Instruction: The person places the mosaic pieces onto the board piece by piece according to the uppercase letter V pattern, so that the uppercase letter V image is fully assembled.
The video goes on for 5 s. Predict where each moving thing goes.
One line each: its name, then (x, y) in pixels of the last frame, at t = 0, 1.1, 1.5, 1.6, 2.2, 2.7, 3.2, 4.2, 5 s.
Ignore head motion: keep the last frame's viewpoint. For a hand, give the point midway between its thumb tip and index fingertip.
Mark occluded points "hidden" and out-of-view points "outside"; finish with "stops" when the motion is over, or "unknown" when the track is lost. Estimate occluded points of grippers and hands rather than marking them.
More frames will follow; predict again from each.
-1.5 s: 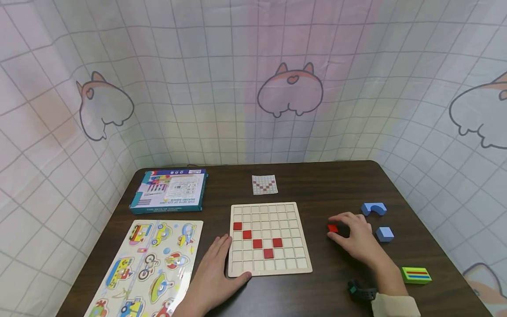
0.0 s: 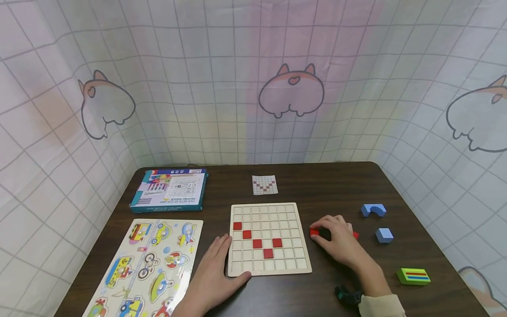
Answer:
red square mosaic tile: (314, 232) (288, 230) stops
red square mosaic tile: (356, 235) (356, 235) (356, 235) (356, 235) (356, 235) (356, 235) (355, 235) (353, 235) (334, 231)
right hand: (308, 230) (283, 229) (280, 230) (280, 230) (291, 226) (306, 227) (324, 227) (344, 232) (326, 228)

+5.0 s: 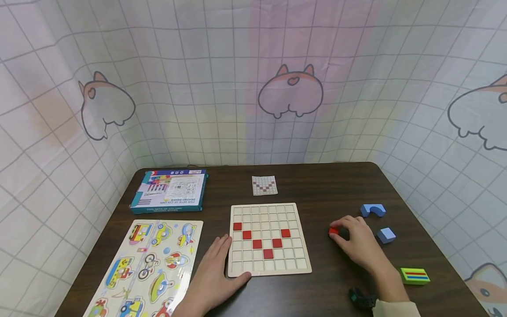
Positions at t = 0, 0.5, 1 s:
red square mosaic tile: (334, 231) (318, 225) hidden
right hand: (326, 228) (312, 223) unknown

